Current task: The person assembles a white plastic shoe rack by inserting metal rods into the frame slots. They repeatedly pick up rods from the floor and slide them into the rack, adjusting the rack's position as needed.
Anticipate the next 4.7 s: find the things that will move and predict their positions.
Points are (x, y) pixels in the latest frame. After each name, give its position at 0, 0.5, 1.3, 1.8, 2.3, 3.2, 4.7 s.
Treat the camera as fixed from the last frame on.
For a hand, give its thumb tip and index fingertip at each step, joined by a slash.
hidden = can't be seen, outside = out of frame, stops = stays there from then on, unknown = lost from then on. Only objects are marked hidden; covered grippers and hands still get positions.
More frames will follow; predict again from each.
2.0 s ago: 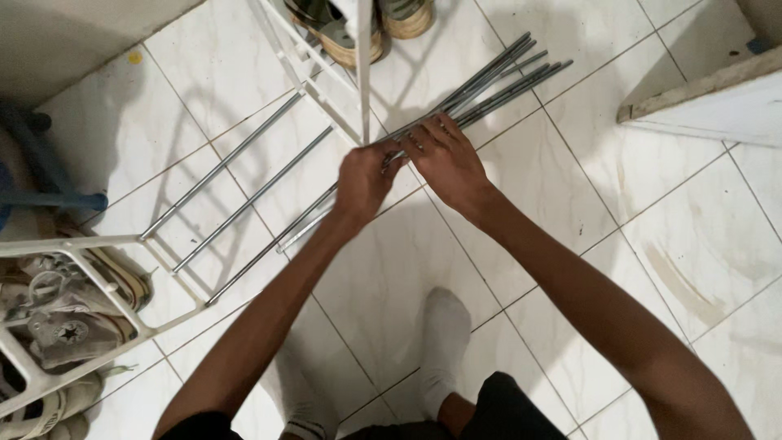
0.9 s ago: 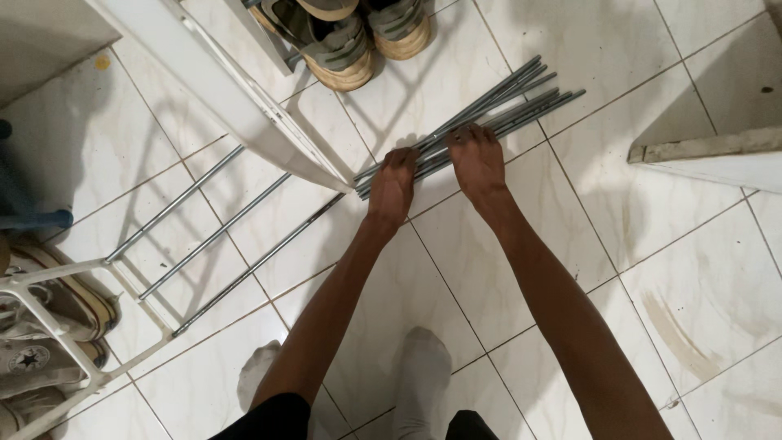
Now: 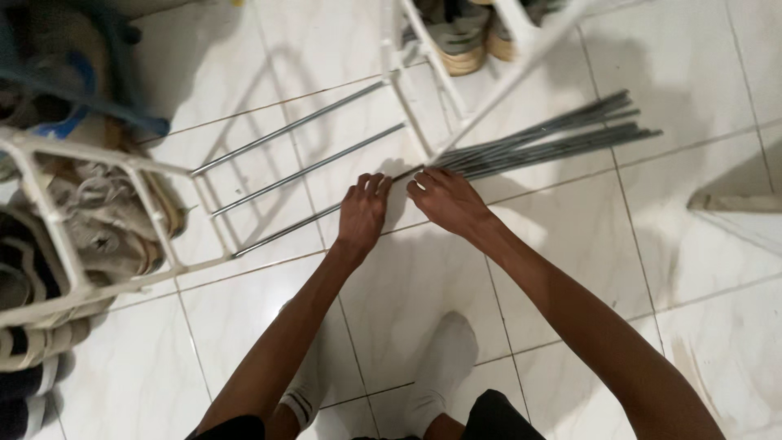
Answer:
white plastic shoe rack with metal rods: (308, 169) (288, 170) (270, 166) (259, 180) (261, 187) (245, 223) (235, 255)
left hand: (377, 202)/(385, 177) (323, 228)/(329, 205) (310, 218)/(318, 195) (299, 219)/(310, 201) (302, 214)/(315, 195) (263, 237)/(280, 219) (223, 245)/(224, 238)
right hand: (422, 194)/(418, 186) (380, 190)/(367, 183) (360, 192)/(353, 184) (350, 200)/(347, 193) (346, 198)/(351, 193) (364, 196)/(375, 199) (257, 236)/(259, 219)

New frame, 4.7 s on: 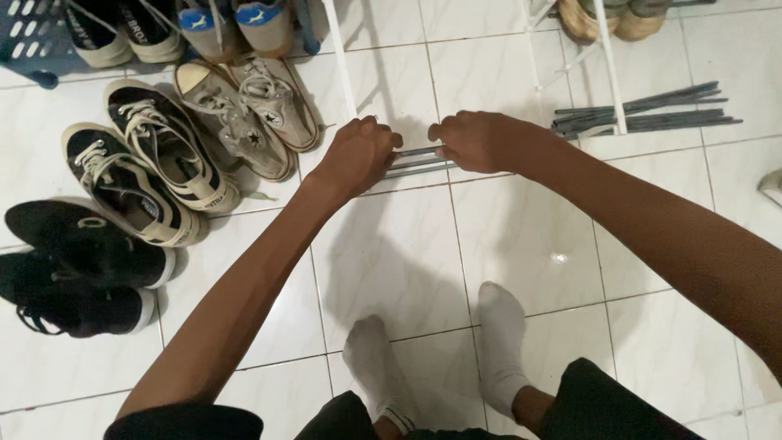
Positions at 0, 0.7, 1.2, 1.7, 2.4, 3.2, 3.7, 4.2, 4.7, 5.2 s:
white plastic shoe rack with metal rods: (477, 147) (469, 135) (472, 130) (464, 122) (467, 128) (470, 133) (483, 141) (490, 151) stops
left hand: (392, 158)/(393, 152) (375, 159)/(377, 163) (376, 151)/(377, 135) (356, 158)/(347, 131) (354, 169)/(345, 132) (362, 163)/(356, 135) (450, 156)/(468, 135) (470, 156)/(486, 146) (473, 153)/(485, 141) (474, 180)/(495, 163)
right hand: (437, 154)/(435, 141) (426, 149)/(415, 149) (423, 149)/(417, 144) (365, 146)/(381, 154) (365, 151)/(381, 158) (383, 159)/(392, 143) (494, 149)/(495, 137) (506, 149)/(512, 147) (504, 154)/(507, 141) (530, 136)/(528, 127)

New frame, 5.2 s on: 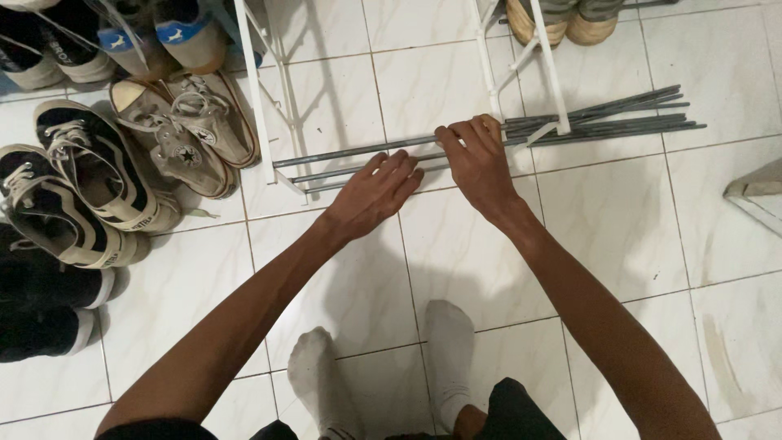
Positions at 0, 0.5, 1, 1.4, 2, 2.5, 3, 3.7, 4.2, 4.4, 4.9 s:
white plastic shoe rack with metal rods: (409, 154) (401, 144) (401, 106) (401, 99) (398, 86) (395, 71) (402, 56) (396, 59) (396, 60) (396, 77) (398, 66)
left hand: (399, 188)/(416, 170) (362, 170)/(386, 141) (355, 139)/(375, 104) (355, 132)/(372, 99) (356, 120)/(365, 82) (347, 164)/(364, 135) (351, 151)/(368, 119) (354, 143)/(367, 126) (356, 141)/(365, 124) (367, 145)/(364, 144) (352, 151)/(365, 131)
right hand: (444, 142)/(440, 134) (432, 120)/(430, 99) (401, 126)/(396, 109) (395, 115)/(397, 110) (389, 103)/(394, 99) (389, 90)/(387, 70) (386, 135)/(384, 129) (369, 128)/(373, 129) (379, 130)/(382, 130) (376, 139)/(381, 141) (381, 142)/(384, 133)

